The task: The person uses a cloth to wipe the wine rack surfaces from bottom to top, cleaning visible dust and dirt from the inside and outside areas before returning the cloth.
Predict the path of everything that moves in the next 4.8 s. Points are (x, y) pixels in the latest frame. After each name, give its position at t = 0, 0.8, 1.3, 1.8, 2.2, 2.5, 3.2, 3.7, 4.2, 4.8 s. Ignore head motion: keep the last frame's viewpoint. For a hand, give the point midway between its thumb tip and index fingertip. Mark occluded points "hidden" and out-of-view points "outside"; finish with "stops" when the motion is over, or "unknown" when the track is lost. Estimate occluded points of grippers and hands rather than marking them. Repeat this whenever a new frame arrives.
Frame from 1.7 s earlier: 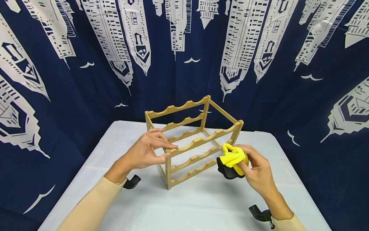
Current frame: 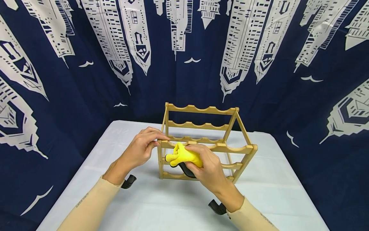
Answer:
yellow and black cloth: (184, 158) (165, 153) (194, 152) (238, 151) (232, 153) (215, 152) (167, 167) (173, 165) (200, 165) (227, 164)
right hand: (190, 154) (171, 150) (200, 149) (244, 147) (239, 147) (221, 148) (171, 168) (177, 164) (204, 166) (233, 163)

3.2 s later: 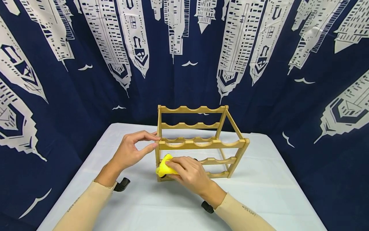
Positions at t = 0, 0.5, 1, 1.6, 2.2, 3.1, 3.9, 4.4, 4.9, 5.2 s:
yellow and black cloth: (166, 167) (171, 165) (198, 165) (225, 163) (221, 166) (164, 185) (166, 184) (181, 182) (208, 179) (224, 178)
right hand: (170, 168) (176, 165) (202, 166) (230, 163) (226, 165) (169, 184) (170, 181) (187, 179) (215, 177) (231, 176)

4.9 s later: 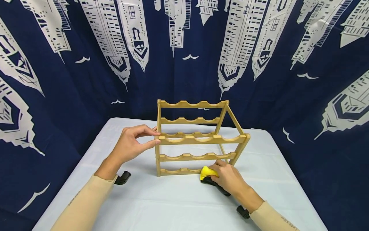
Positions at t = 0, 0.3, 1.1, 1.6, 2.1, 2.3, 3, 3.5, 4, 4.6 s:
yellow and black cloth: (208, 175) (224, 174) (202, 168) (168, 156) (163, 162) (165, 167) (160, 174) (164, 176) (181, 179) (190, 175)
left hand: (163, 140) (163, 140) (162, 139) (161, 139) (161, 139) (161, 139) (161, 139) (162, 139) (161, 138) (162, 130)
right hand: (215, 172) (230, 172) (206, 165) (173, 152) (166, 159) (168, 163) (165, 171) (168, 172) (184, 173) (194, 170)

